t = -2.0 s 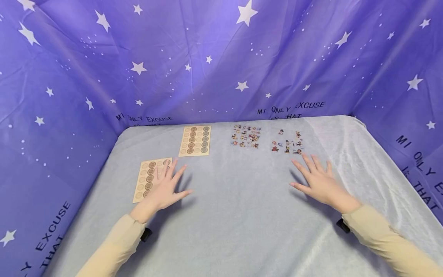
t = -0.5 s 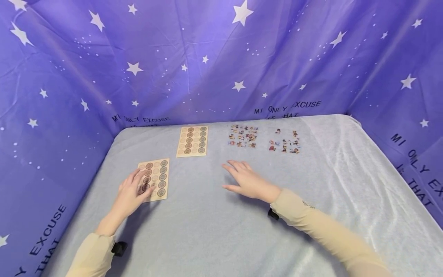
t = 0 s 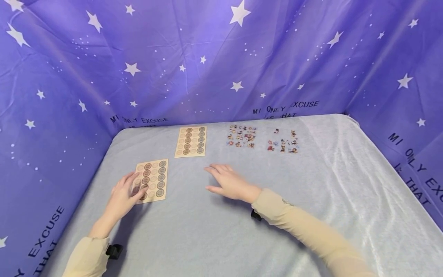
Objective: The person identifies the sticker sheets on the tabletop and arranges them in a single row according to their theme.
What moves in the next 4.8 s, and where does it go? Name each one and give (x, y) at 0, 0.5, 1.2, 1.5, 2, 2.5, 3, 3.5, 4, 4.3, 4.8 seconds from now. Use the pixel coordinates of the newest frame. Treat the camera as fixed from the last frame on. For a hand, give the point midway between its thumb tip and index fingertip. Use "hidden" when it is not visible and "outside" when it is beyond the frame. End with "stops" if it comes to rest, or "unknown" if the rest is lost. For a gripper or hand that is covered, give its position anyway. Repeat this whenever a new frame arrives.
tan sheet of round stickers: (149, 182) (149, 182) (149, 182) (149, 182) (150, 181) (150, 182) (150, 182) (152, 183) (157, 182) (161, 182) (168, 183)
left hand: (144, 182) (137, 183) (131, 186) (132, 188) (133, 189) (134, 192) (134, 193) (137, 193) (141, 191) (145, 192) (152, 193)
right hand: (208, 178) (191, 182) (174, 186) (169, 187) (167, 186) (166, 186) (167, 189) (169, 188) (175, 188) (180, 189) (187, 190)

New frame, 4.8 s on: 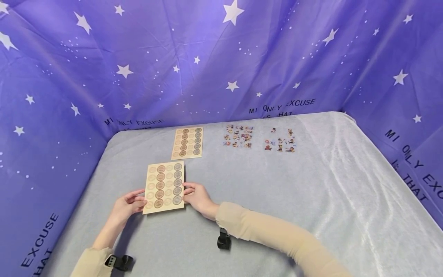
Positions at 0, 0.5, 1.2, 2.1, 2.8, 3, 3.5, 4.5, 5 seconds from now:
tan sheet of round stickers: (164, 186) (169, 188) (173, 188) stops
left hand: (148, 197) (151, 197) (154, 197) (156, 197) (157, 184) (159, 180) (162, 170) (169, 156) (173, 151)
right hand: (184, 193) (188, 193) (191, 193) (193, 192) (200, 180) (201, 176) (205, 169) (204, 157) (202, 152)

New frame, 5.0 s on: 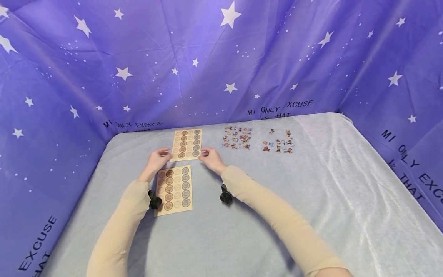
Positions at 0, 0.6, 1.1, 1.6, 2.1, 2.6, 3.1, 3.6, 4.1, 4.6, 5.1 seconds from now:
tan sheet of round stickers: (186, 145) (187, 144) (187, 144) (187, 145) (188, 147) (188, 147) (191, 147) (195, 148) (199, 153) (204, 160) (207, 168)
left hand: (172, 152) (175, 150) (175, 151) (175, 152) (173, 155) (175, 155) (177, 156) (181, 158) (185, 163) (189, 170) (193, 179)
right hand: (201, 154) (202, 151) (200, 152) (201, 152) (204, 153) (205, 154) (208, 155) (214, 158) (220, 163) (225, 170) (229, 178)

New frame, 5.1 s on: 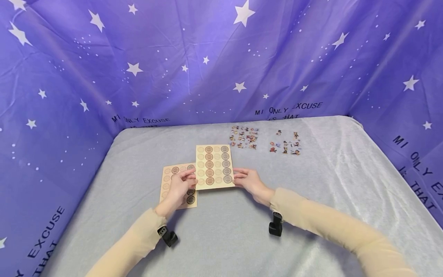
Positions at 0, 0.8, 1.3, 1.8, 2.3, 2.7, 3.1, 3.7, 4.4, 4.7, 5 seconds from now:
tan sheet of round stickers: (214, 166) (218, 177) (219, 179) (219, 181) stops
left hand: (199, 177) (204, 187) (204, 189) (204, 191) (204, 192) (202, 191) (205, 182) (210, 167) (221, 155) (225, 149) (227, 146)
right hand: (236, 177) (240, 186) (241, 188) (241, 190) (240, 191) (244, 193) (251, 183) (258, 170) (262, 160) (262, 154) (261, 150)

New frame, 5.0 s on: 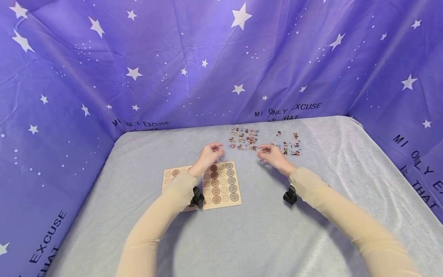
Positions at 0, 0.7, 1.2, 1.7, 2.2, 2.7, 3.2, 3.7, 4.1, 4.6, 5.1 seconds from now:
full clear cartoon sticker sheet: (244, 139) (244, 139) (243, 139) (244, 139) (244, 139) (243, 141) (243, 141) (244, 142) (246, 144) (248, 147) (251, 152)
left hand: (227, 148) (232, 143) (232, 140) (233, 139) (232, 140) (230, 141) (231, 142) (231, 143) (233, 144) (235, 149) (237, 154)
right hand: (261, 151) (262, 145) (262, 141) (263, 140) (262, 141) (262, 143) (261, 143) (263, 144) (267, 145) (270, 149) (273, 154)

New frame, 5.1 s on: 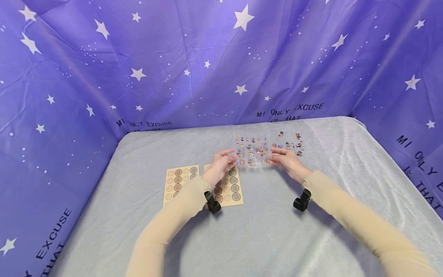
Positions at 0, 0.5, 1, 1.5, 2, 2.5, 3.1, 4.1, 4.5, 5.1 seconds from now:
full clear cartoon sticker sheet: (253, 152) (257, 158) (261, 165) (263, 173) (264, 178) (265, 181) stops
left hand: (239, 154) (242, 161) (246, 169) (249, 177) (251, 182) (251, 184) (252, 186) (253, 172) (256, 165) (260, 156)
right hand: (275, 154) (280, 160) (285, 168) (288, 176) (289, 180) (289, 183) (290, 185) (299, 175) (302, 169) (307, 161)

